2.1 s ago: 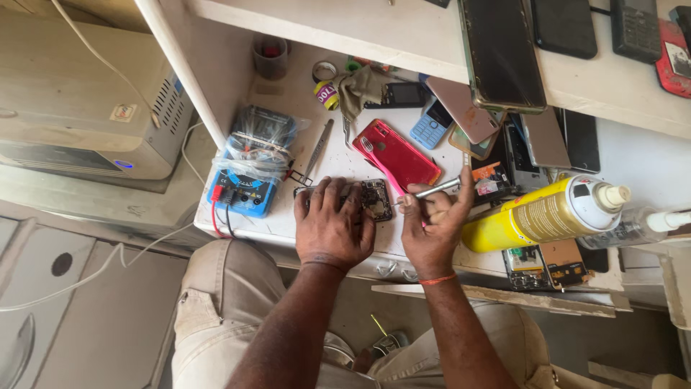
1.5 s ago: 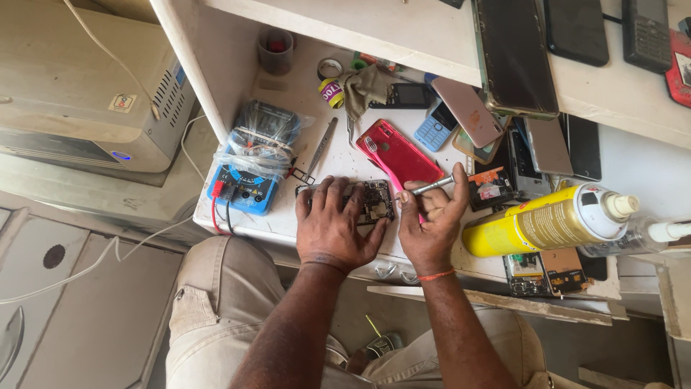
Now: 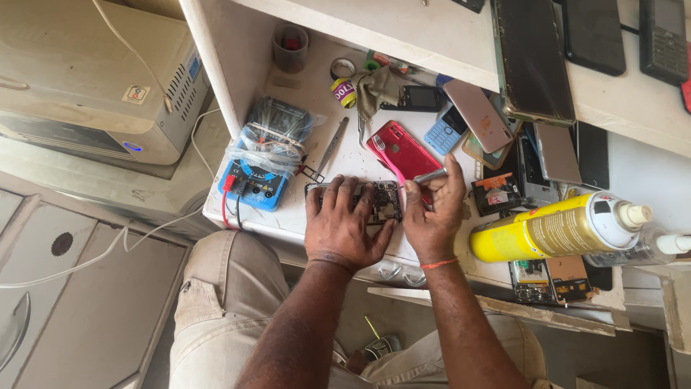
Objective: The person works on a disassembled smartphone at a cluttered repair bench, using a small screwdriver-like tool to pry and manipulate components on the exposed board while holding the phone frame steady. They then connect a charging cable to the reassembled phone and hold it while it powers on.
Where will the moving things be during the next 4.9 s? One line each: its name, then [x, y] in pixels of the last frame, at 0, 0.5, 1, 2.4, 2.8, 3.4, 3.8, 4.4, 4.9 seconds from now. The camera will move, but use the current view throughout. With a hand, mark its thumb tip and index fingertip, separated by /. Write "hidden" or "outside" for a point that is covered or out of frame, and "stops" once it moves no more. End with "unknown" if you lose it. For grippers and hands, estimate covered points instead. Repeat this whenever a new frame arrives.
small silver screwdriver: [428, 177] [432, 179] [437, 198] [428, 191] [427, 190] [434, 205] [433, 206] [447, 207] [430, 230]
right hand: [410, 184]/[453, 155] [418, 188]/[463, 159] [422, 206]/[471, 179] [413, 197]/[448, 163] [420, 199]/[452, 163] [424, 213]/[464, 182] [423, 215]/[462, 182] [436, 211]/[474, 195] [421, 225]/[427, 221]

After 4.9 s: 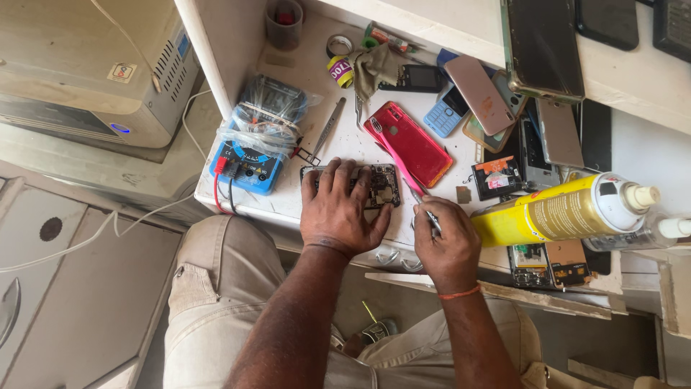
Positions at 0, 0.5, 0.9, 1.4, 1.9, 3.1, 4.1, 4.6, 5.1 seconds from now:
small silver screwdriver: [429, 215] [431, 213] [433, 211] [446, 218] [450, 198] [431, 194] [425, 190] stops
right hand: [419, 210]/[425, 206] [420, 215]/[408, 188] [427, 214]/[434, 195] [438, 216]/[443, 211] [441, 202]/[441, 195] [426, 199]/[449, 172] [407, 197]/[434, 169] [420, 199]/[432, 157] [413, 196]/[433, 152]

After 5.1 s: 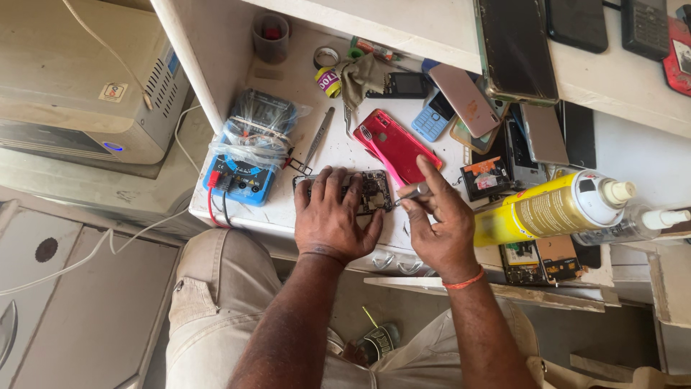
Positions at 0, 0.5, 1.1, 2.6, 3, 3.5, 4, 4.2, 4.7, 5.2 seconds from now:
small silver screwdriver: [411, 194] [412, 192] [412, 190] [423, 186] [423, 188] [415, 195] [413, 190] [409, 191] [413, 187] [417, 187]
right hand: [405, 200]/[423, 156] [410, 197]/[422, 159] [408, 201]/[429, 158] [413, 194]/[443, 152] [412, 198]/[440, 159] [407, 204]/[429, 166] [404, 192]/[421, 155] [396, 201]/[417, 159] [404, 200]/[423, 159] [409, 195]/[425, 159]

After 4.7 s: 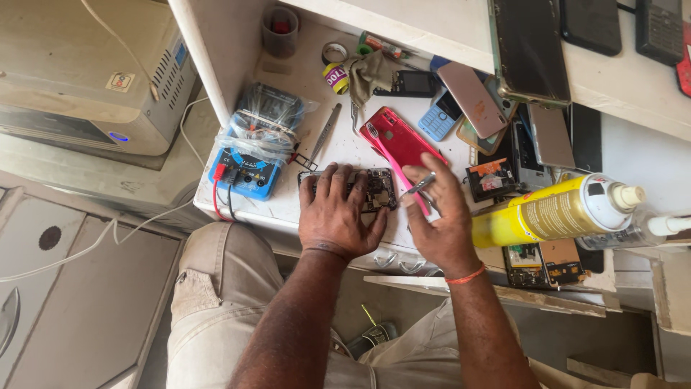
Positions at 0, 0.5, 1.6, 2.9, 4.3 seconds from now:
small silver screwdriver: [418, 186] [422, 186] [429, 159] [424, 159] hidden
right hand: [408, 198]/[429, 158] [413, 194]/[431, 158] [397, 183]/[401, 179] [389, 186]/[399, 189] [401, 195]/[388, 179]

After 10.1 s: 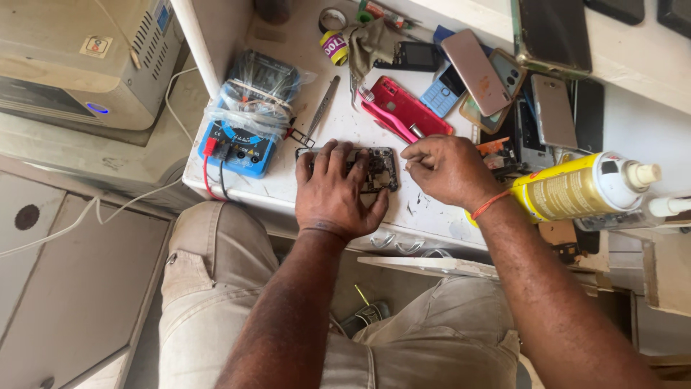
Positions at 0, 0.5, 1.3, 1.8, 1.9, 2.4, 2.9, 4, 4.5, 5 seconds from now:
right hand: [407, 166]/[404, 156] [396, 173]/[394, 156] [397, 174]/[395, 154] [396, 174]/[394, 156] [396, 174]/[394, 156] [395, 173]/[397, 159] [396, 177]/[388, 159] [399, 179]/[396, 159] [397, 176]/[390, 159] [398, 175]/[386, 158]

